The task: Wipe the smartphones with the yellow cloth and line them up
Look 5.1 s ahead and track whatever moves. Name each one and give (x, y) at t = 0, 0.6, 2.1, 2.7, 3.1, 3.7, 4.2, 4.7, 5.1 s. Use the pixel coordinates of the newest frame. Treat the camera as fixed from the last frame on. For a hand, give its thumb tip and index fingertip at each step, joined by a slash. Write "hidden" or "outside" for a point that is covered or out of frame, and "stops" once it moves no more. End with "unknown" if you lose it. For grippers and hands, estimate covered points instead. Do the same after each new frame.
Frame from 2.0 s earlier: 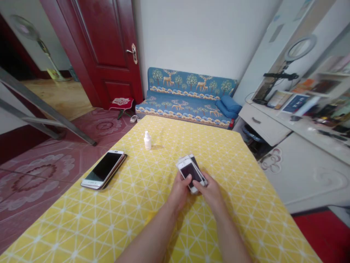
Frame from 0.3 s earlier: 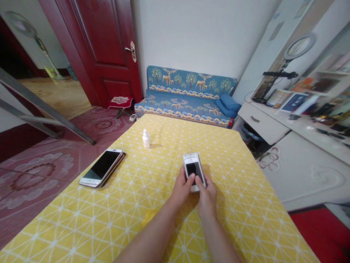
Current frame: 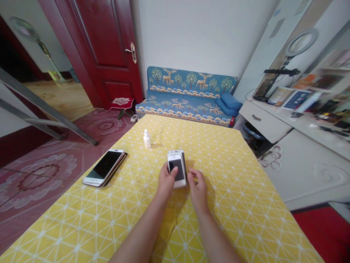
small white smartphone: (176, 169) (127, 172) (126, 173) (131, 177) (159, 200) (167, 194) (170, 177) (190, 180) (188, 179)
medium white smartphone: (177, 167) (126, 171) (120, 174) stops
yellow cloth: (166, 221) (166, 221) (166, 221) (158, 223) (187, 182) (192, 177) (167, 186) (179, 179) (177, 181)
left hand: (178, 166)/(175, 162) (126, 167)/(125, 158) (129, 177)/(123, 166) (130, 182)/(126, 172) (158, 212)/(157, 195) (174, 188)/(173, 185) (162, 172)/(178, 183) (175, 179)/(183, 190) (173, 182)/(180, 187)
right hand: (190, 174)/(190, 170) (187, 175)/(185, 178) (173, 187)/(172, 187) (154, 228)/(158, 218) (187, 178)/(191, 178) (196, 175)/(197, 171) (167, 199)/(161, 199) (180, 186)/(174, 185) (177, 186)/(172, 180)

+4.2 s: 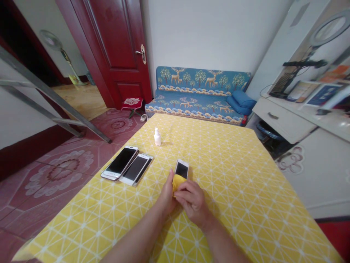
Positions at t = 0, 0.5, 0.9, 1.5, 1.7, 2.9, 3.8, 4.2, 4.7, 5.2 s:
small white smartphone: (181, 174) (201, 178) (200, 178) (196, 177) (195, 179) (189, 182) (174, 175) (186, 192) (169, 174) (204, 169)
yellow cloth: (178, 183) (190, 176) (188, 179) (192, 175) (201, 171) (199, 173) (173, 187) (184, 179) (174, 203) (180, 211)
left hand: (174, 169)/(189, 181) (186, 177)/(195, 188) (185, 179)/(192, 185) (194, 187)/(197, 186) (188, 183)/(193, 177) (184, 176)/(188, 178) (178, 177)/(180, 172) (180, 176)/(193, 178) (162, 166)/(172, 162) (189, 182)/(190, 169)
right hand: (179, 195)/(173, 195) (191, 183)/(186, 182) (189, 183)/(184, 177) (196, 183)/(190, 174) (204, 178)/(200, 170) (200, 176)/(197, 177) (181, 193)/(173, 186) (190, 183)/(184, 172) (175, 198)/(173, 191) (206, 173)/(210, 163)

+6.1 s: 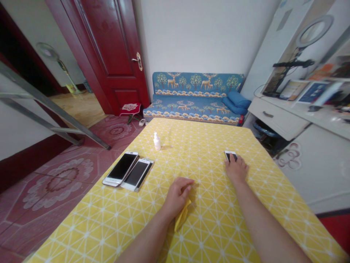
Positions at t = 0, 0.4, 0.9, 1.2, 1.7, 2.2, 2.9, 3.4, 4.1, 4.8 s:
medium white smartphone: (136, 174) (136, 174) (137, 174) (156, 172) (169, 176) (172, 177) (177, 180) (190, 194) (186, 192) (186, 188)
yellow cloth: (183, 214) (183, 214) (181, 210) (181, 210) (181, 214) (201, 178) (173, 200) (204, 177) (184, 178) (197, 177)
left hand: (191, 186)/(195, 182) (183, 179)/(186, 174) (156, 175)/(145, 163) (171, 183)/(172, 168) (171, 182)/(166, 163) (174, 176)/(176, 173) (169, 174)/(181, 178) (184, 185)/(196, 185) (181, 184)/(191, 184) (181, 181)/(192, 186)
right hand: (227, 160)/(231, 155) (187, 185)/(190, 184) (179, 205)/(177, 196) (176, 220)/(174, 197) (176, 209)/(180, 207) (203, 177)/(204, 173) (178, 205)/(170, 196) (203, 178)/(201, 169) (190, 189)/(181, 179) (200, 180)/(197, 168)

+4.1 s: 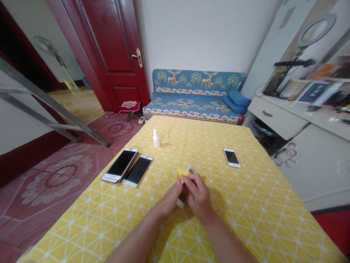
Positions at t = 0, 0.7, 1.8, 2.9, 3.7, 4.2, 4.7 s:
medium white smartphone: (185, 188) (186, 185) (179, 175) (177, 180) (192, 173) hidden hidden
yellow cloth: (183, 174) (196, 174) (182, 177) (183, 176) (178, 218) stops
left hand: (180, 180)/(190, 181) (180, 178)/(192, 183) (175, 175)/(176, 173) (175, 178)/(185, 175) (182, 178)/(184, 167) (185, 179)/(190, 174) (185, 179)/(188, 175)
right hand: (189, 185)/(181, 176) (199, 177)/(196, 165) (188, 191)/(181, 180) (191, 187)/(183, 175) (194, 178)/(193, 173) unknown

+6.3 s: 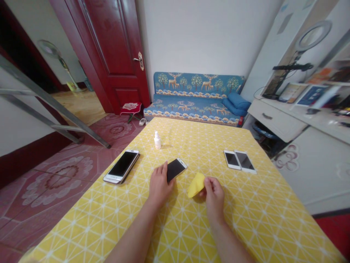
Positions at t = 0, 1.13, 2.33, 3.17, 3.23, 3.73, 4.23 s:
large white smartphone: (172, 171) (182, 179) hidden (191, 196) (192, 195) (181, 180) hidden
yellow cloth: (196, 185) (204, 181) (182, 189) (197, 177) (202, 177) (184, 190) (195, 185)
left hand: (174, 178)/(168, 161) (175, 174)/(189, 177) unknown
right hand: (206, 178)/(204, 181) (206, 180)/(205, 172) (184, 195)/(177, 192) (199, 180)/(195, 177) (204, 177)/(201, 174) (188, 197)/(184, 195) (196, 190)/(192, 186)

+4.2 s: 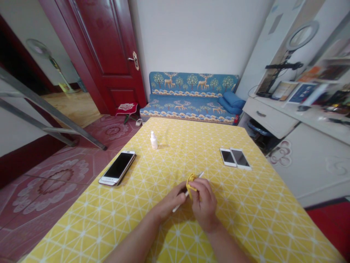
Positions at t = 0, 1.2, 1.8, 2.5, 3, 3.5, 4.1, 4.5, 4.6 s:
large white smartphone: hidden (174, 180) (165, 175) (224, 163) (258, 160) (254, 160) stops
yellow cloth: (191, 183) (161, 198) (181, 209) (181, 209) (181, 209) (181, 209) (177, 209) stops
right hand: (193, 189)/(188, 185) (168, 203)/(162, 204) (176, 199)/(178, 192) (232, 168)/(229, 167) (269, 162)/(266, 162) (227, 160)/(226, 162) (179, 202)/(178, 202) stops

